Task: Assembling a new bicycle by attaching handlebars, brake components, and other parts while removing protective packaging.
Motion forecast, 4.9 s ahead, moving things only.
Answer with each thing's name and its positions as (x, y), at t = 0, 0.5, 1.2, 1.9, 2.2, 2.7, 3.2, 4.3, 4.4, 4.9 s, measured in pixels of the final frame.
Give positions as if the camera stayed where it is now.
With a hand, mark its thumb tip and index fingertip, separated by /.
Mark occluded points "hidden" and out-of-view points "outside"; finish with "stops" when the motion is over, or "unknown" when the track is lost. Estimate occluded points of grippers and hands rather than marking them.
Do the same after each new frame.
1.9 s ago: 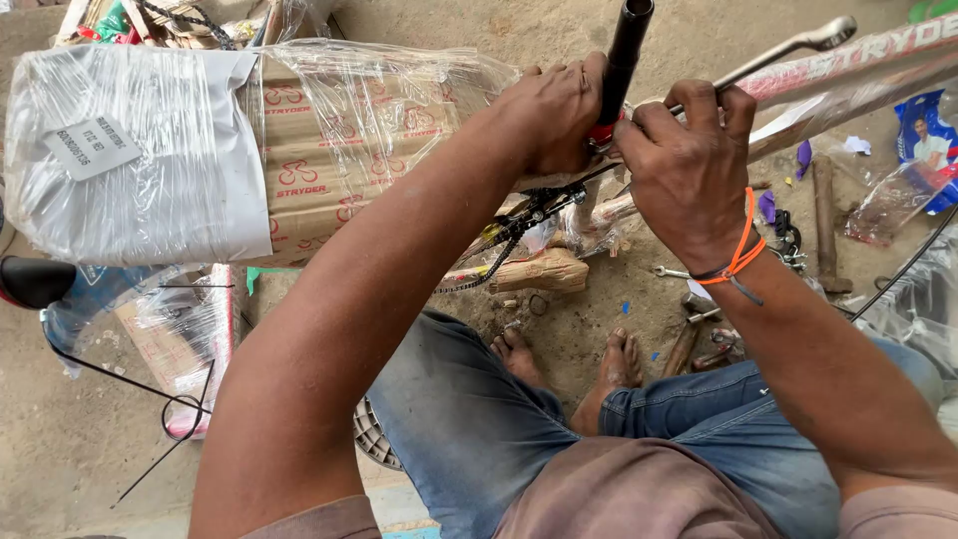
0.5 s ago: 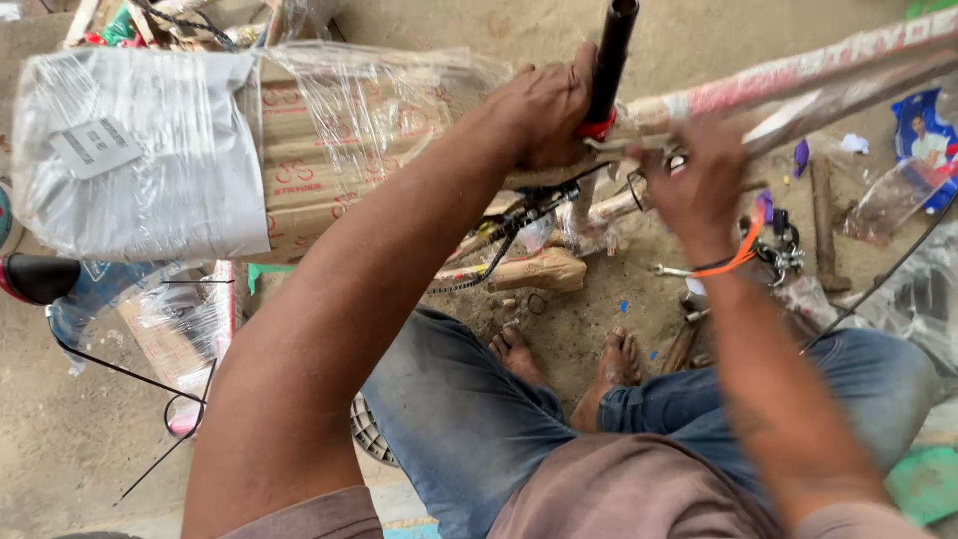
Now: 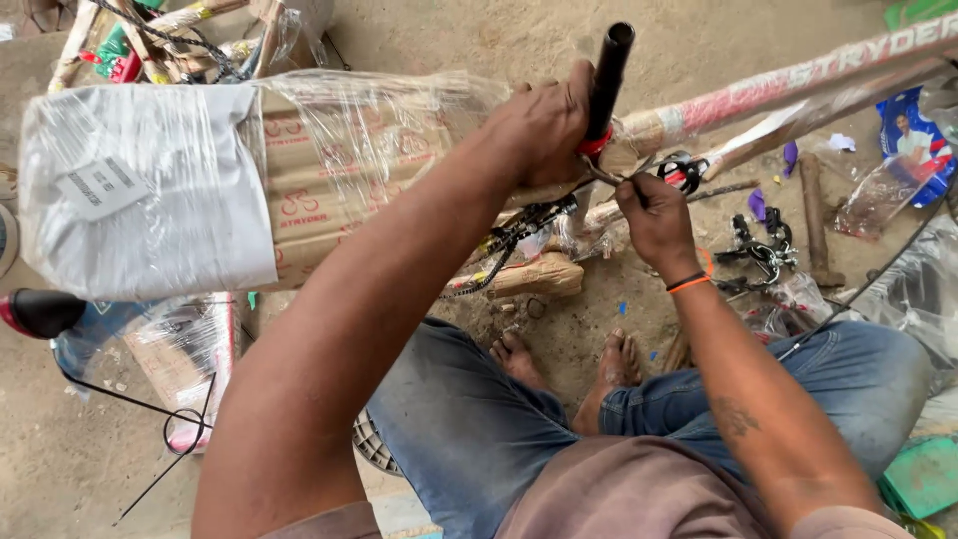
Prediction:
silver ring wrench: (617, 181) (658, 171) (617, 182) (652, 135) (604, 180) (668, 146) (599, 186) (577, 190) (578, 189) (666, 151)
left hand: (587, 167)/(579, 93) (582, 153)/(575, 100) (590, 173)/(575, 94) (579, 159)/(559, 92) (589, 167)/(559, 81) (580, 160)/(559, 101) (586, 169)/(571, 92) (583, 147)/(572, 64) (583, 154)/(571, 84) (593, 152)/(572, 78)
right hand: (618, 183)/(626, 203) (643, 172)/(667, 171) (614, 191)/(615, 187) (628, 144)/(638, 128) (607, 181)/(599, 182) (626, 152)/(633, 132) (601, 191)/(596, 186) (575, 199)/(572, 212) (583, 196)/(577, 191) (633, 150)/(652, 154)

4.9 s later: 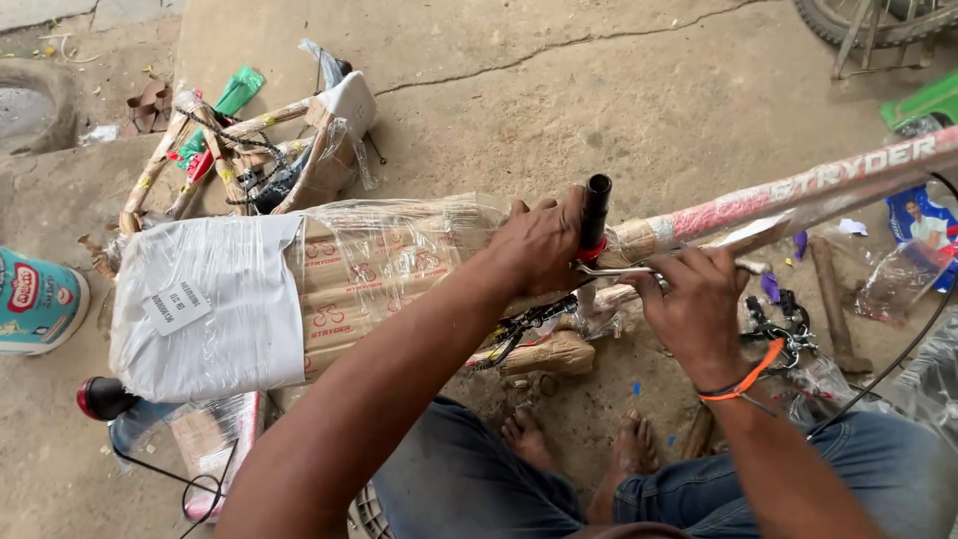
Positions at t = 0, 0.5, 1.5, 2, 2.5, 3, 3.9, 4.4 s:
silver ring wrench: (659, 269) (606, 294) (651, 231) (624, 279) (712, 147) (769, 68) (694, 269) (624, 281)
left hand: (589, 271)/(570, 205) (581, 292)/(561, 191) (579, 271)/(561, 217) (573, 268)/(572, 216) (599, 243)/(574, 233) (594, 247)/(566, 238) (577, 261)/(571, 220) (561, 286)/(564, 222)
right hand: (627, 268)/(646, 271) (607, 302)/(604, 300) (609, 255)/(615, 265) (638, 292)/(632, 286) (708, 121)/(701, 148) (739, 82)/(719, 100) (701, 270)/(693, 257) (645, 296)/(644, 282)

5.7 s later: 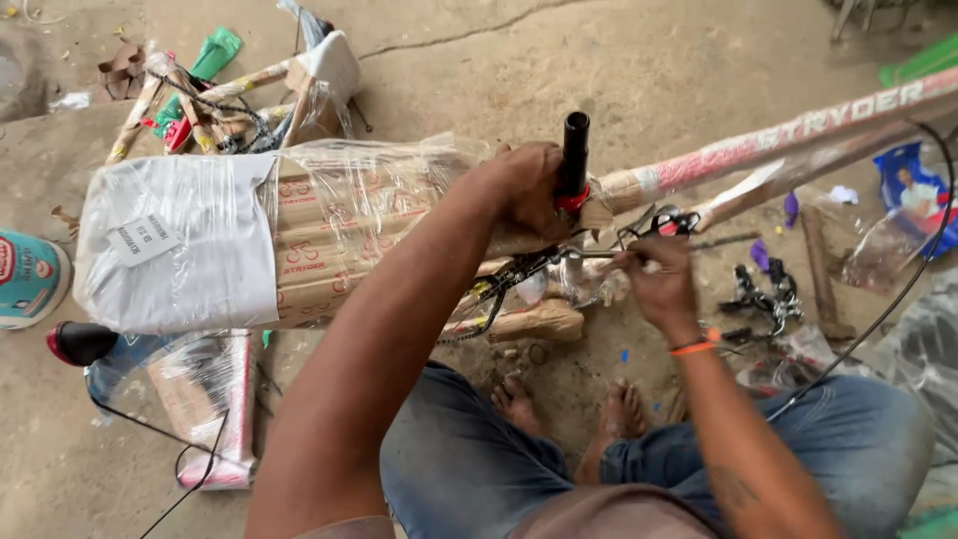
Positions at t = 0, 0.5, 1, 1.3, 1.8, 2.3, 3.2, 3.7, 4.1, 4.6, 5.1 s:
silver ring wrench: (617, 256) (675, 187) (579, 242) (657, 209) (577, 242) (662, 171) (626, 200) (595, 234) (618, 218) (595, 219) (628, 188)
wrapped Stryder bicycle: (530, 225) (530, 228) (535, 226) (535, 223) (528, 230) (536, 224) (541, 236) (516, 231) (502, 230) (510, 232) (512, 215)
left hand: (552, 231)/(558, 195) (562, 229)/(563, 189) (574, 226)/(572, 181) (567, 231)/(569, 176) (566, 223)/(574, 183) (567, 225)/(572, 173) (568, 242)/(580, 198) (556, 233)/(560, 189) (536, 237)/(543, 197) (543, 226)/(547, 186) (541, 224)/(546, 191)
right hand: (615, 254)/(623, 254) (612, 205)/(644, 204) (619, 242)/(618, 244) (632, 210)/(653, 203) (591, 255)/(591, 257) (617, 193)/(642, 194) (589, 215)/(614, 220) (571, 248)/(580, 251) (595, 219)/(613, 214) (600, 213)/(616, 219) (599, 198)/(619, 192)

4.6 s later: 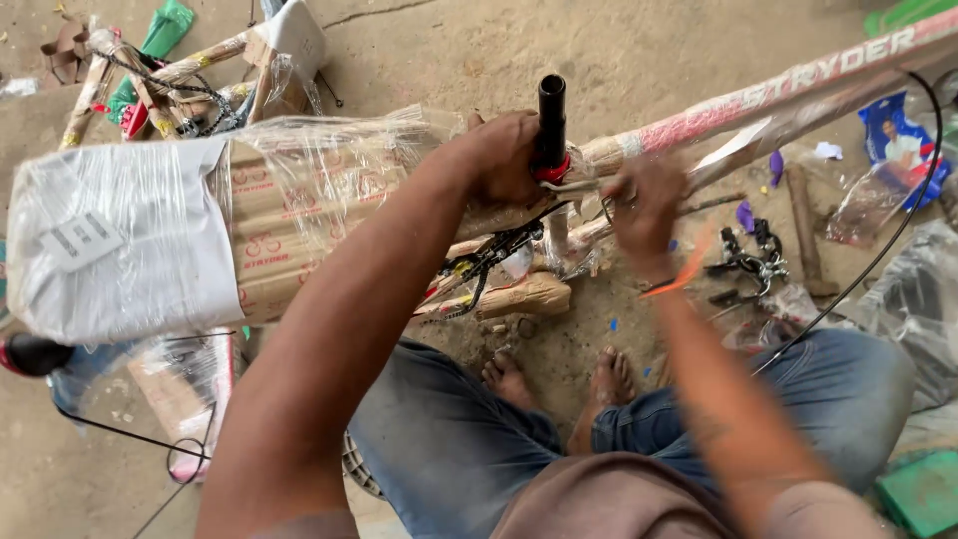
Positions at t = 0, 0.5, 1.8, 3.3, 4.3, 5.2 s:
silver ring wrench: (596, 184) (636, 149) (481, 139) (564, 178) (575, 196) (638, 151)
wrapped Stryder bicycle: (506, 198) (509, 179) (508, 185) (498, 174) (513, 185) (508, 181)
left hand: (540, 192)/(545, 148) (539, 189)/(546, 153) (539, 194)/(554, 153) (539, 187)/(545, 153) (541, 181)/(543, 156) (530, 190)/(533, 169)
right hand: (602, 178)/(619, 184) (605, 160)/(626, 154) (510, 158)/(525, 161) (578, 185)/(588, 194) (577, 200)/(588, 217) (596, 155)/(636, 164)

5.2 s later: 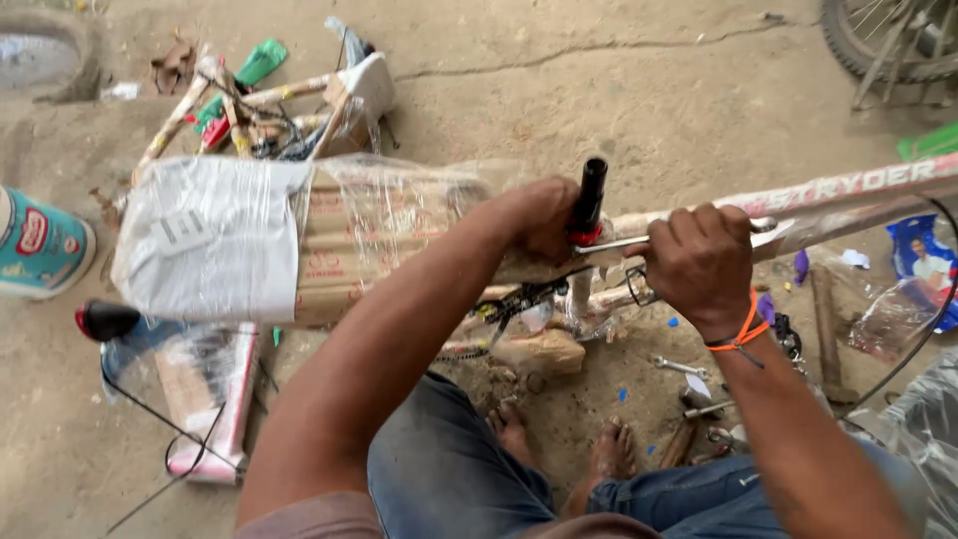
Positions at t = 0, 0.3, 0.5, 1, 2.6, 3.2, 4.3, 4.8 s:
silver ring wrench: (666, 237) (594, 266) (615, 263) (641, 266) hidden (659, 261) outside outside
wrapped Stryder bicycle: (542, 252) (538, 250) (528, 243) (567, 293) (595, 285) (556, 281) (482, 211) (461, 181)
left hand: (562, 261)/(565, 242) (560, 255)/(564, 232) (561, 263)/(569, 228) (589, 296)/(603, 277) (636, 303)/(652, 265) (574, 292)/(585, 261) (527, 195)/(510, 175) unknown
right hand: (626, 237)/(664, 248) (595, 268)/(599, 281) (619, 268)/(638, 271) (633, 270)/(658, 285) unknown

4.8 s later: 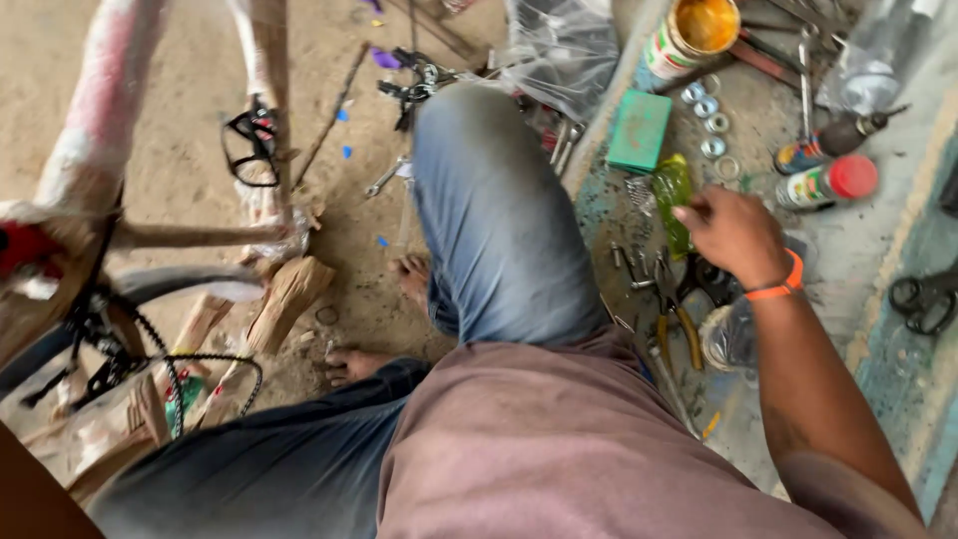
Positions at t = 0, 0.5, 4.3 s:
wrapped Stryder bicycle: (43, 283) (2, 278) (101, 479)
right hand: (673, 213)/(693, 209) (447, 35)/(424, 43) unknown

